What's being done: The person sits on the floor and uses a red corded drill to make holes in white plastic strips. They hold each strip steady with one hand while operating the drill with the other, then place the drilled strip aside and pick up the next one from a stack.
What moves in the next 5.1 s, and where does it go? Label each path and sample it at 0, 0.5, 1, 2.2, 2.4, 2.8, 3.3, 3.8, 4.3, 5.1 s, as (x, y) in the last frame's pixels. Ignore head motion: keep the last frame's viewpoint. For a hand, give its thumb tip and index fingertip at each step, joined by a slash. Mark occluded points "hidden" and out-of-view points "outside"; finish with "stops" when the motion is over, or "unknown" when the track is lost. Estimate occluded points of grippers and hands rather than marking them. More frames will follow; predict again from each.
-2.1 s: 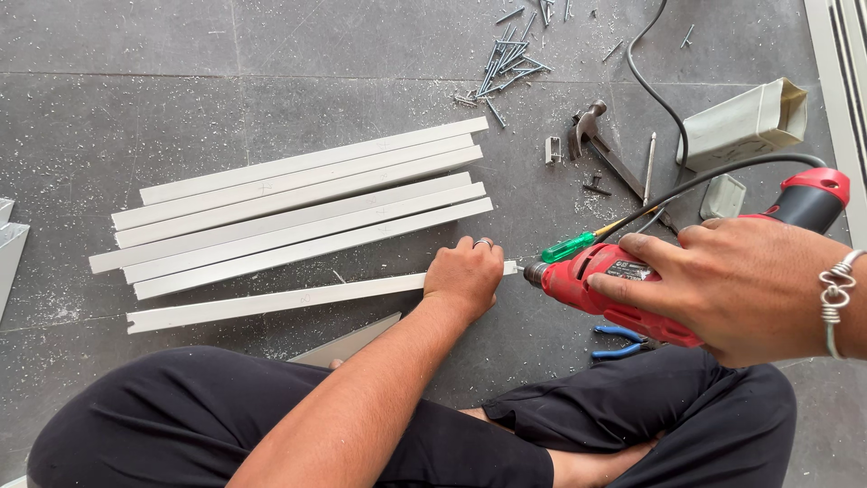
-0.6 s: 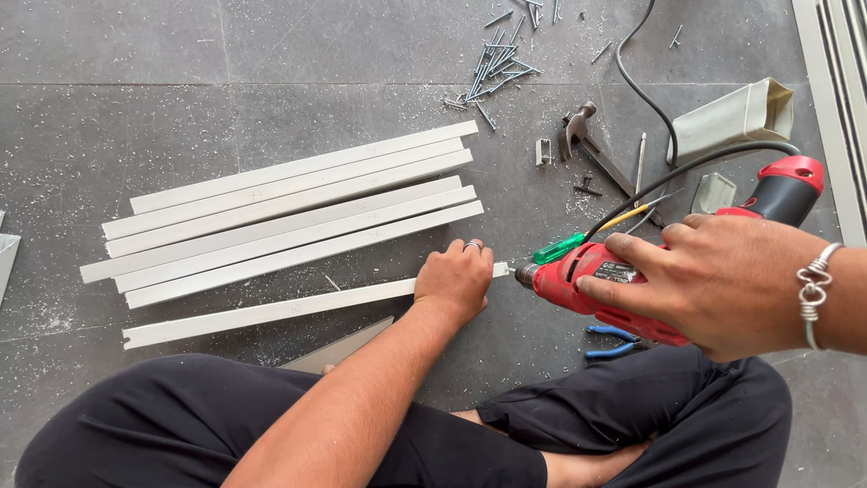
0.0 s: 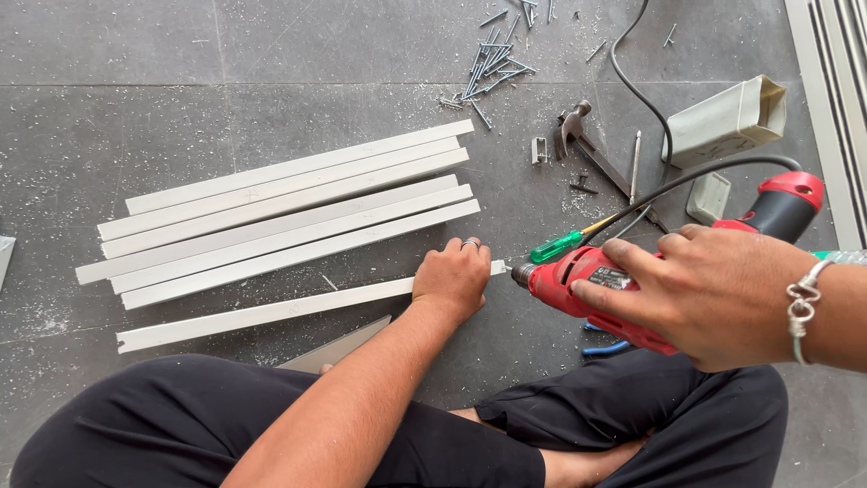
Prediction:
red corded drill: (630, 287) (611, 275) (603, 207) (602, 266) (606, 268) (624, 276) (628, 276) (636, 277) (626, 274) (577, 177)
white plastic strip: (312, 305) (331, 308) (319, 295) (304, 291) (307, 299) (306, 315) (301, 322) (301, 320) (307, 312) (315, 286)
left hand: (470, 286)/(472, 268) (472, 273)/(468, 258) (478, 269)/(448, 242) (478, 254)/(471, 245) (485, 262)/(475, 255) (475, 284)/(475, 267) (473, 286)/(474, 271) (471, 286)/(475, 272) (476, 282)/(478, 270) (473, 269)/(451, 246)
right hand: (686, 327)/(582, 282) (657, 312)/(567, 257) (584, 283)/(549, 268) (636, 302)/(569, 241) (641, 306)/(578, 240) (676, 318)/(592, 255) (705, 324)/(594, 263) (718, 330)/(589, 275) (704, 315)/(579, 266) (551, 270)/(517, 238)

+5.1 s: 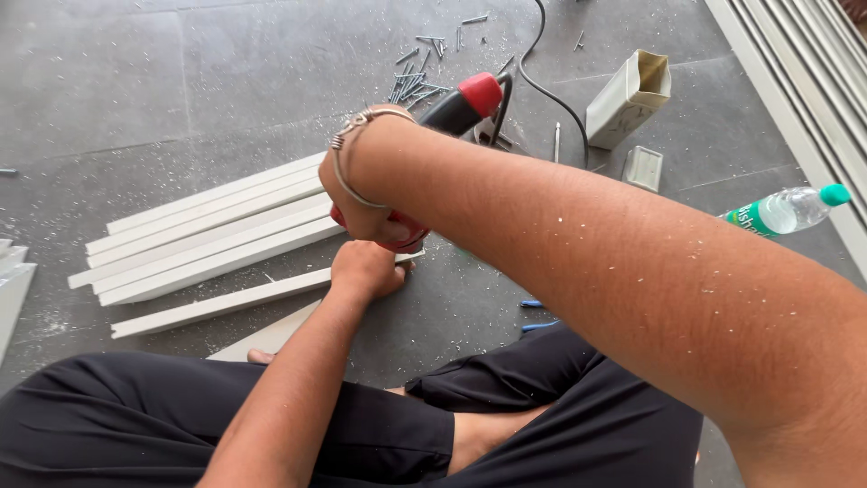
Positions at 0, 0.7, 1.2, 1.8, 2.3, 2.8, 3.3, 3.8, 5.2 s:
red corded drill: (427, 149) (446, 219) (454, 221) (452, 229) (448, 230) (503, 144) (551, 216) (529, 208) (541, 220)
white plastic strip: (268, 291) (272, 293) (276, 289) (276, 290) (279, 290) (278, 289) (274, 289) (274, 294) (165, 340)
left hand: (414, 266)/(395, 249) (420, 264)/(410, 243) (423, 264)/(414, 246) (421, 267)/(415, 247) (419, 267)/(413, 249) (433, 273)/(411, 248) (422, 244)/(402, 249) (418, 253)/(397, 239) (250, 379)/(194, 370)
right hand: (417, 229)/(398, 212) (469, 230)/(441, 210) (484, 233)/(445, 208) (483, 239)/(439, 221) (482, 238)/(434, 223) (538, 186)/(500, 110) (552, 230)/(564, 201) (530, 215)/(538, 190) (547, 226)/(550, 209)

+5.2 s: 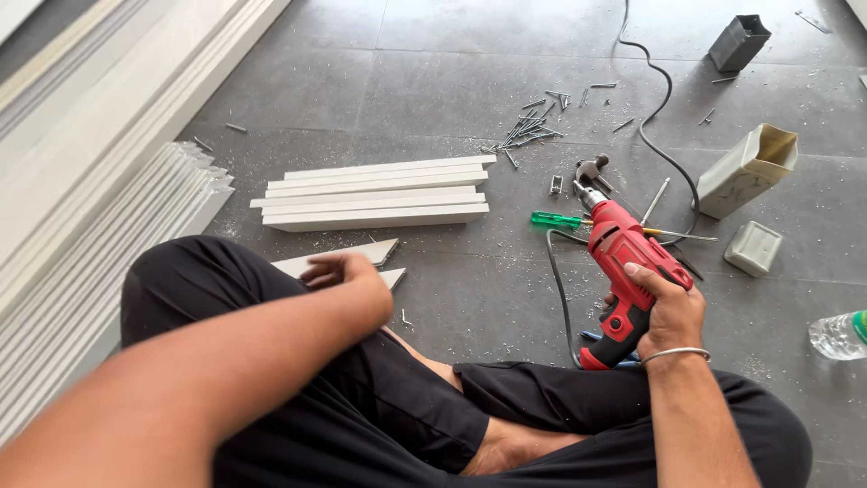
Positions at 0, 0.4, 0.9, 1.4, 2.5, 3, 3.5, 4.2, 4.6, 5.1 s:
red corded drill: (629, 264) (642, 271) (612, 277) (609, 273) (603, 263) (589, 261) (613, 271) (614, 275) (634, 265) (627, 267)
white plastic strip: (295, 267) (302, 267) (302, 267) (302, 267) (302, 267) (198, 329) (210, 355) (345, 282) stops
white plastic strip: (377, 217) (377, 217) (377, 217) (375, 221) (412, 240) (412, 240) (412, 240) (392, 253) (393, 286) (393, 282)
left hand: (337, 324)/(303, 301) (356, 269)/(340, 260) (390, 285)/(376, 264) (414, 246)/(399, 229) (141, 338)/(126, 377) (138, 337)/(141, 337) (141, 380)/(137, 382) (445, 256)/(451, 245) (446, 311)/(457, 285) (485, 304)/(487, 281)
right hand: (632, 269)/(641, 258) (646, 275)/(651, 265) (617, 278)/(616, 274) (615, 275)/(613, 270) (614, 279)/(610, 273) (594, 274)/(593, 264) (620, 272)/(619, 258) (631, 285)/(618, 271) (642, 281)/(641, 246) (652, 305)/(624, 243)

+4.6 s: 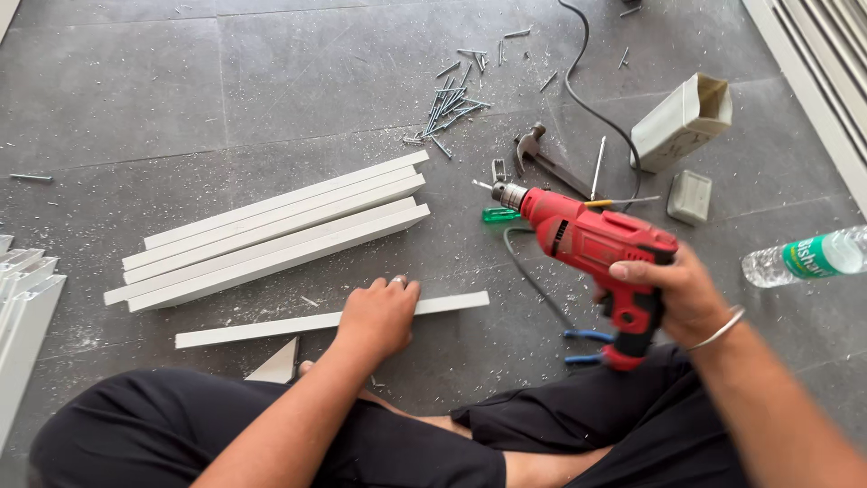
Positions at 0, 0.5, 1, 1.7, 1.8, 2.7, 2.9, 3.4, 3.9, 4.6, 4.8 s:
red corded drill: (599, 251) (604, 267) (570, 273) (533, 263) (517, 255) (575, 268) (585, 274) (586, 275) (594, 285) (602, 297) (602, 297)
white plastic strip: (332, 320) (330, 315) (332, 314) (330, 313) (326, 313) (315, 317) (318, 319) (316, 327) (314, 330) stops
left hand: (402, 330)/(406, 297) (442, 310)/(436, 283) (442, 308)/(434, 284) (440, 306)/(430, 282) (438, 306)/(428, 282) (439, 297)/(430, 294) (443, 305)/(437, 300) (442, 307)/(447, 303) (443, 310)/(451, 304) stops
right hand: (615, 273)/(598, 225) (643, 310)/(593, 237) (610, 311)/(558, 242) (581, 271)/(514, 253) (560, 256)/(492, 245) (609, 302)/(557, 241) (628, 312)/(575, 251) (632, 310)/(564, 250) (641, 321)/(570, 260) (647, 333)/(579, 270) (647, 334)/(574, 270)

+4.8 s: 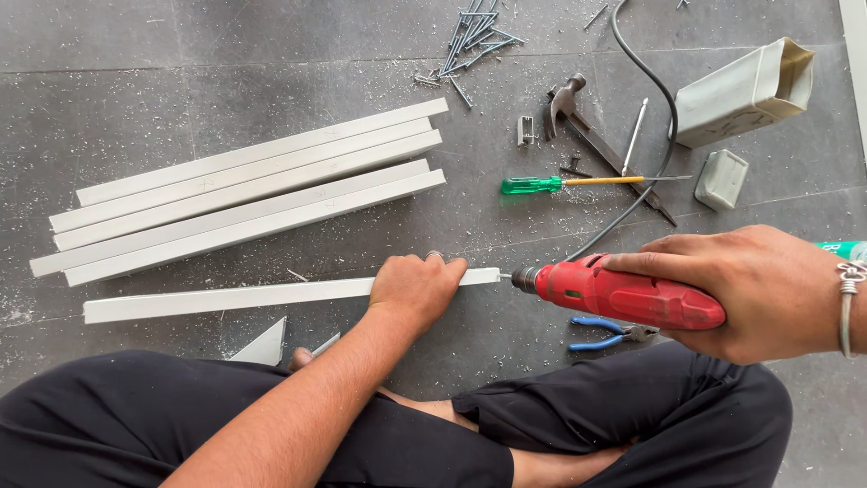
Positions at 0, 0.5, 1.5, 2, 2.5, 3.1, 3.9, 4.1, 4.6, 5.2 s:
red corded drill: (627, 291) (628, 289) (622, 287) (612, 275) (647, 211) (607, 211) (606, 212) (603, 212) (597, 216) (598, 219)
white plastic strip: (293, 293) (291, 292) (292, 275) (301, 282) (307, 274) (305, 231) (286, 249) (287, 252) (293, 261) (290, 261)
left hand: (441, 280)/(447, 272) (439, 278)/(445, 270) (441, 269)/(447, 265) (438, 273)/(452, 261) (434, 272)/(420, 247) (313, 231)/(299, 200) (284, 235)/(182, 271) (273, 233)/(176, 272) (456, 274)/(446, 232) (458, 256)/(439, 257)
right hand: (670, 338)/(601, 258) (674, 327)/(591, 260) (673, 324)/(586, 265) (668, 311)/(581, 247) (634, 264)/(674, 183) (617, 216)/(601, 196) (617, 216)/(601, 199) (611, 215)/(597, 200) (607, 221)/(591, 205) (607, 225)/(589, 207)

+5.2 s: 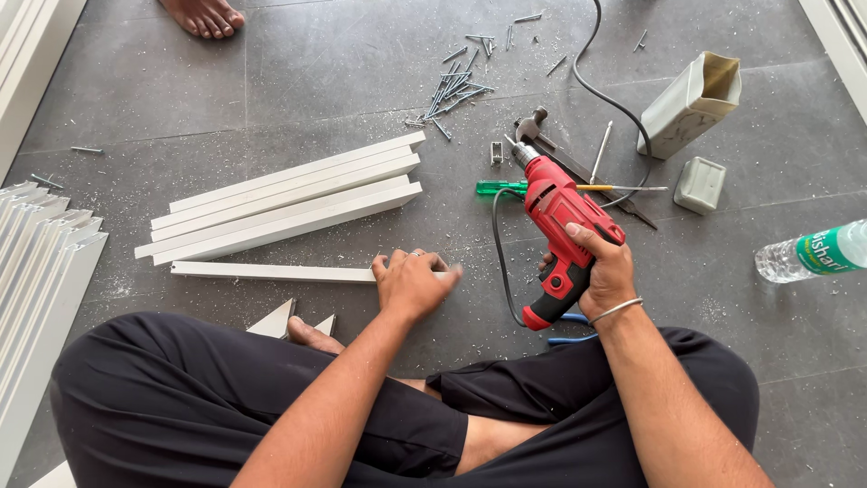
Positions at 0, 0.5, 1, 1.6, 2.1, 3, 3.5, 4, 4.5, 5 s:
red corded drill: (569, 226) (577, 227) (567, 260) (552, 255) (549, 248) (551, 249) (556, 261) (570, 280) stops
white plastic strip: (314, 274) (314, 274) (330, 277) (332, 279) (332, 280) (317, 278) (319, 292) (318, 294) (314, 295) (310, 292)
left hand: (456, 272)/(443, 276) (425, 285)/(422, 267) (447, 284)/(446, 270) (449, 284)/(449, 273) (448, 285)/(448, 272) (443, 273)/(444, 268) (448, 286)/(450, 284) (450, 292)/(452, 290) stops
right hand: (572, 229)/(564, 219) (579, 241)/(579, 214) (598, 306)/(566, 231) (582, 298)/(546, 229) (552, 281)/(538, 223) (560, 289)/(535, 224) (587, 299)/(540, 235) (595, 320)/(555, 251) (622, 324)/(550, 261) (610, 320)/(540, 261)

